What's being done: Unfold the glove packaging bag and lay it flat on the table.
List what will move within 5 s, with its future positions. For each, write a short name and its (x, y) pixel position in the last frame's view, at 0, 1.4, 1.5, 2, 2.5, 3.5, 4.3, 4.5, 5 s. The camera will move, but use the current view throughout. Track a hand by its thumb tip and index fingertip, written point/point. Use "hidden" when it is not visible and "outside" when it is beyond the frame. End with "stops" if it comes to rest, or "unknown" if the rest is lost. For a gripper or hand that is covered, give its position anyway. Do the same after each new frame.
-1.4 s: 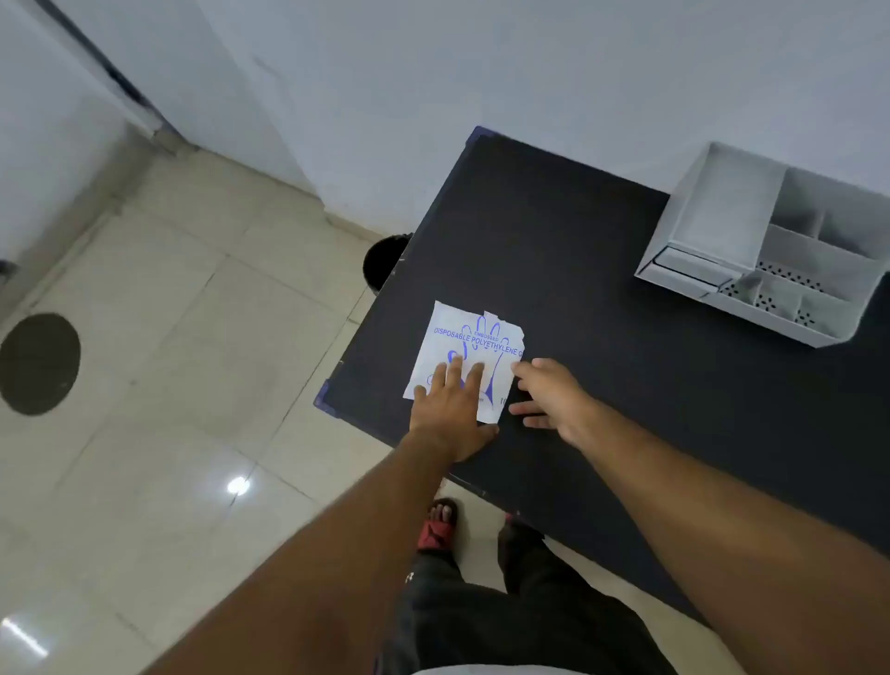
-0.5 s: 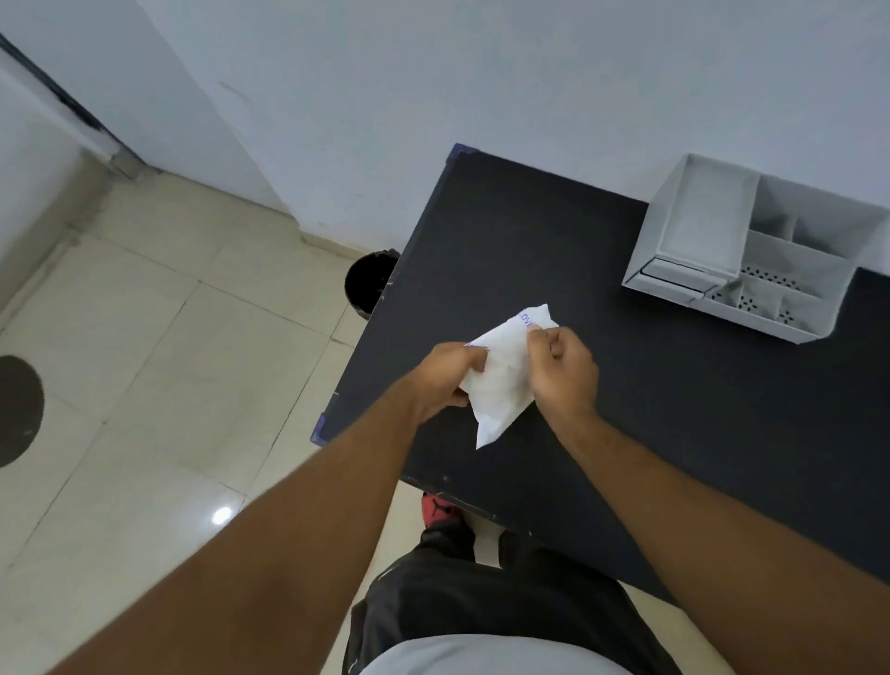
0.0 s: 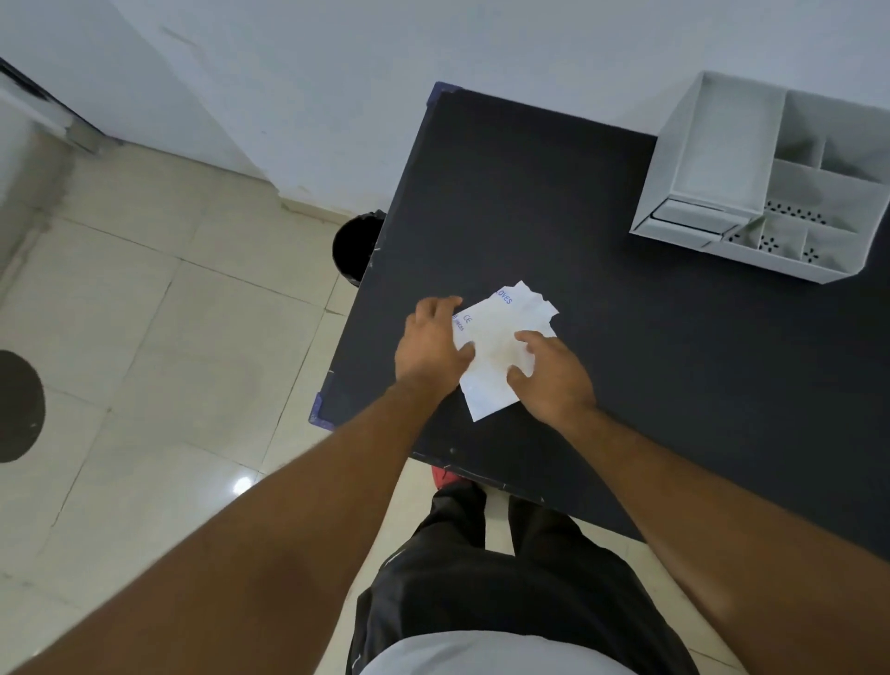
white glove packaging bag with blue print: (501, 345) (496, 336) (497, 340) (484, 329) (498, 316) (523, 315) (519, 313) (521, 309) (484, 291)
left hand: (472, 344)/(455, 299) (500, 382)/(486, 321) (503, 372)/(483, 316) (436, 287)/(443, 292) (478, 329)/(463, 324) (456, 323)/(462, 329) (517, 260)/(506, 274) (518, 245)/(512, 263) (446, 249)/(452, 252)
right hand: (511, 363)/(520, 330) (506, 327)/(505, 353) (505, 323)/(503, 339) (504, 318)/(507, 315) (469, 362)/(498, 309) (512, 349)/(509, 347) (563, 316)/(560, 320) (566, 313)/(560, 319) (557, 322)/(555, 325)

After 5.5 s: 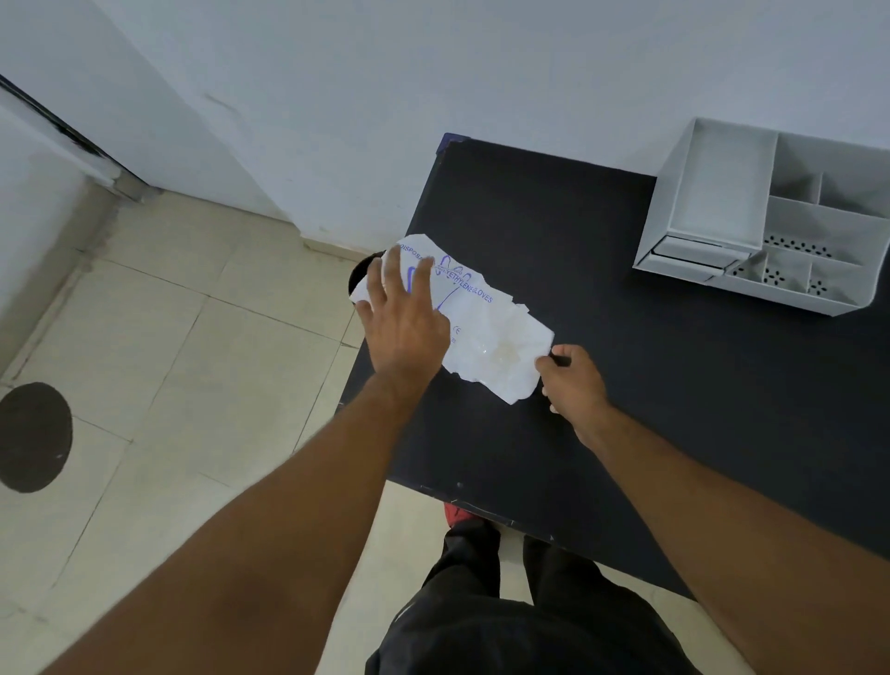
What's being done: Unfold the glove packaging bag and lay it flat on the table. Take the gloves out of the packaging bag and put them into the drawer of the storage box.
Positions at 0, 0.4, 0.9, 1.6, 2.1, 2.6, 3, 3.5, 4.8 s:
white glove packaging bag with blue print: (452, 313) (432, 301) (432, 296) (435, 308) (433, 315) (420, 326) stops
folded white disposable gloves: hidden (516, 349) (528, 345) (545, 358) (544, 352) (536, 342) (535, 347) (531, 365) (695, 264)
left hand: (430, 319)/(421, 264) (491, 370)/(486, 316) (519, 347)/(504, 289) (533, 365)/(511, 306) (531, 370)/(496, 318) (511, 390)/(488, 324) (486, 406)/(480, 335) (492, 415)/(483, 330) (682, 265)/(669, 264)
right hand: (542, 358)/(551, 350) (538, 361)/(536, 370) (539, 343)/(538, 341) (543, 346)/(559, 342) (550, 359)/(576, 340) (544, 351)/(568, 334) (550, 356)/(565, 331) (552, 348)/(562, 346) (709, 289)/(721, 270)

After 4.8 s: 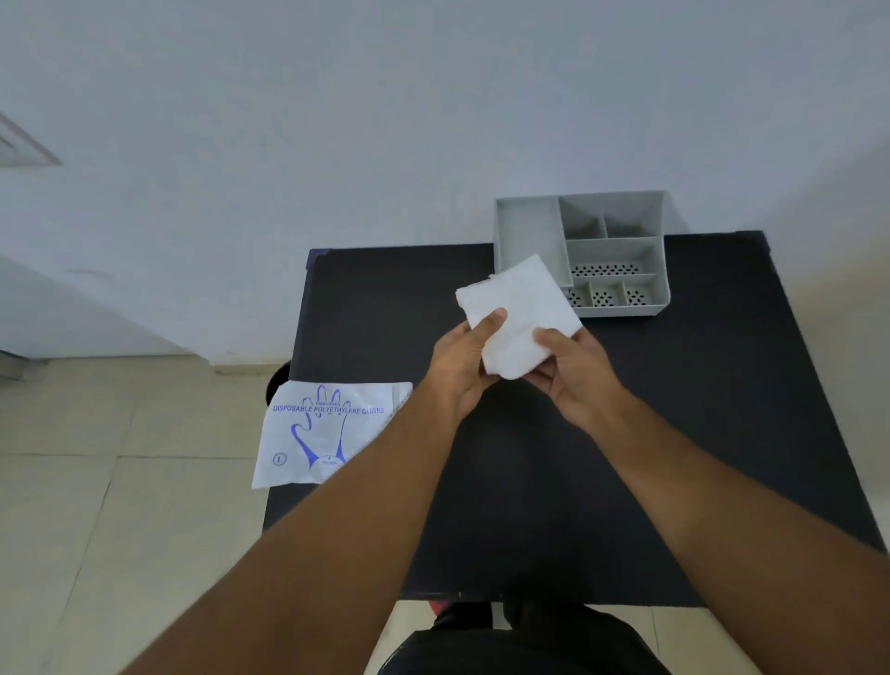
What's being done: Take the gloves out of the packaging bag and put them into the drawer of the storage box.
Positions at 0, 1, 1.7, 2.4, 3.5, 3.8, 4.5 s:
folded white disposable gloves: (519, 315) (473, 280) (479, 297) (491, 306) (542, 335) (535, 334) (537, 325)
gray storage box drawer: hidden (532, 294) (538, 331) (543, 335) (537, 340) stops
left hand: (507, 319)/(503, 318) (472, 279)/(458, 268) (462, 291)/(467, 286) (471, 310)/(475, 302) (526, 325)/(514, 307) (517, 323)/(507, 304) (519, 318)/(528, 305)
right hand: (533, 333)/(541, 313) (534, 287)/(528, 293) (537, 357)/(533, 372) (573, 331)/(556, 354) (557, 336)/(553, 320) (559, 332)/(559, 308) (555, 339)/(545, 326)

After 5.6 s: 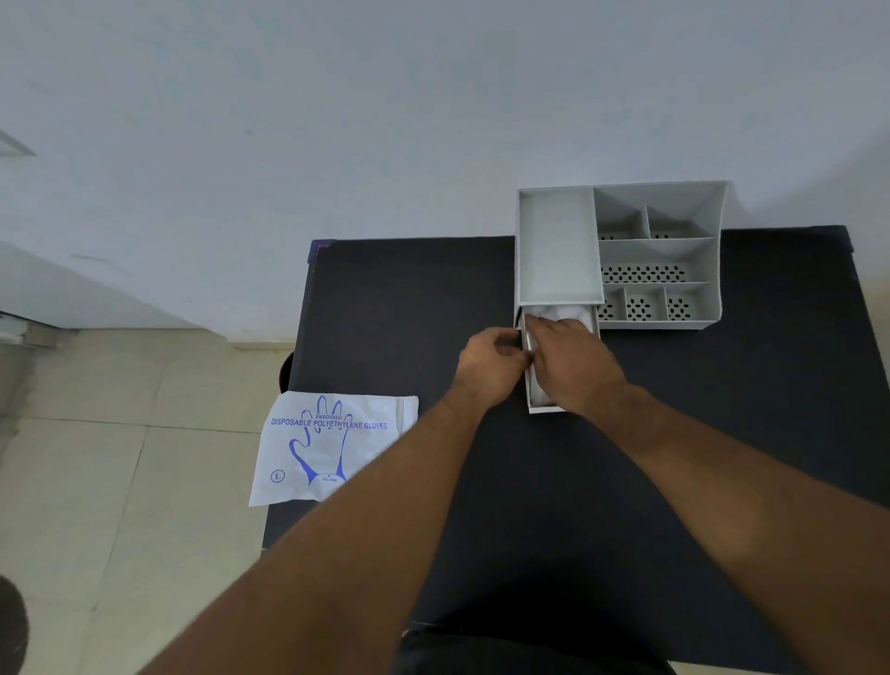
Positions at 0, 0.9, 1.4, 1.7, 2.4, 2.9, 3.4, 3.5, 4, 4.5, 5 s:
gray storage box drawer: (558, 362) (555, 361) (555, 362) (555, 354) (558, 353) (558, 349) (558, 346) (558, 346) (558, 337) (558, 333) (558, 319)
left hand: (528, 357)/(518, 337) (526, 335)/(520, 332) (527, 348)/(522, 335) (527, 338)/(522, 333) (527, 351)/(532, 347) (531, 342)/(524, 342) (527, 362)/(526, 353) (529, 364)/(523, 351) (524, 353)/(519, 344) (527, 351)/(518, 338) (526, 341)/(517, 320)
right hand: (537, 351)/(529, 317) (534, 356)/(533, 317) (547, 363)/(551, 344) (526, 353)/(537, 323) (532, 362)/(540, 323) (534, 354)/(543, 326) (531, 364)/(533, 315) (529, 367)/(531, 317) (538, 354)/(539, 349) (527, 365)/(541, 352) (578, 342)/(593, 292)

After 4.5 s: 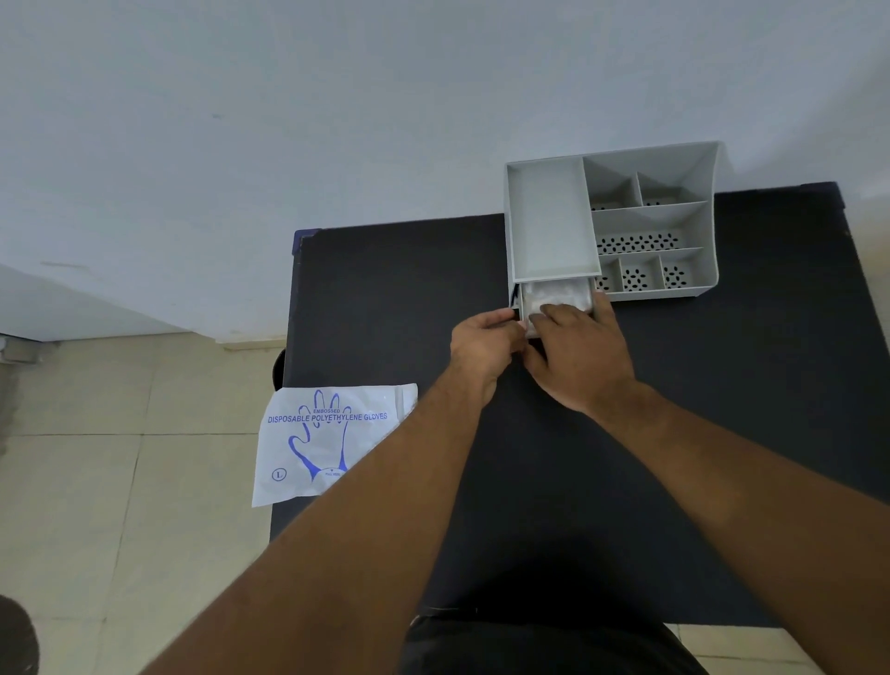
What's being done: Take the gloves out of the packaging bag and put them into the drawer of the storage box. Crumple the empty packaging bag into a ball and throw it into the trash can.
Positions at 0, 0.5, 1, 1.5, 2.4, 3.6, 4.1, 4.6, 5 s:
white glove packaging bag with blue print: (330, 440) (330, 440) (330, 440) (330, 440) (313, 476) (206, 505) (169, 487) (93, 488) (29, 480)
gray storage box drawer: (556, 309) (555, 294) (556, 288) (558, 289) (554, 278) (554, 278) (554, 278) hidden hidden
left hand: (526, 329)/(516, 317) (525, 318)/(515, 298) (527, 292)/(529, 254) (531, 283)/(528, 259) (367, 454)/(353, 433) (237, 461)/(267, 454) (216, 459)/(218, 450) (136, 447)/(177, 443) (106, 456)/(111, 448)
right hand: (528, 343)/(540, 329) (578, 316)/(590, 264) (573, 289)/(576, 260) (571, 289)/(575, 266) (408, 442)/(402, 402) (255, 464)/(238, 471) (204, 478)/(201, 440) (159, 452)/(150, 459) (89, 475)/(93, 450)

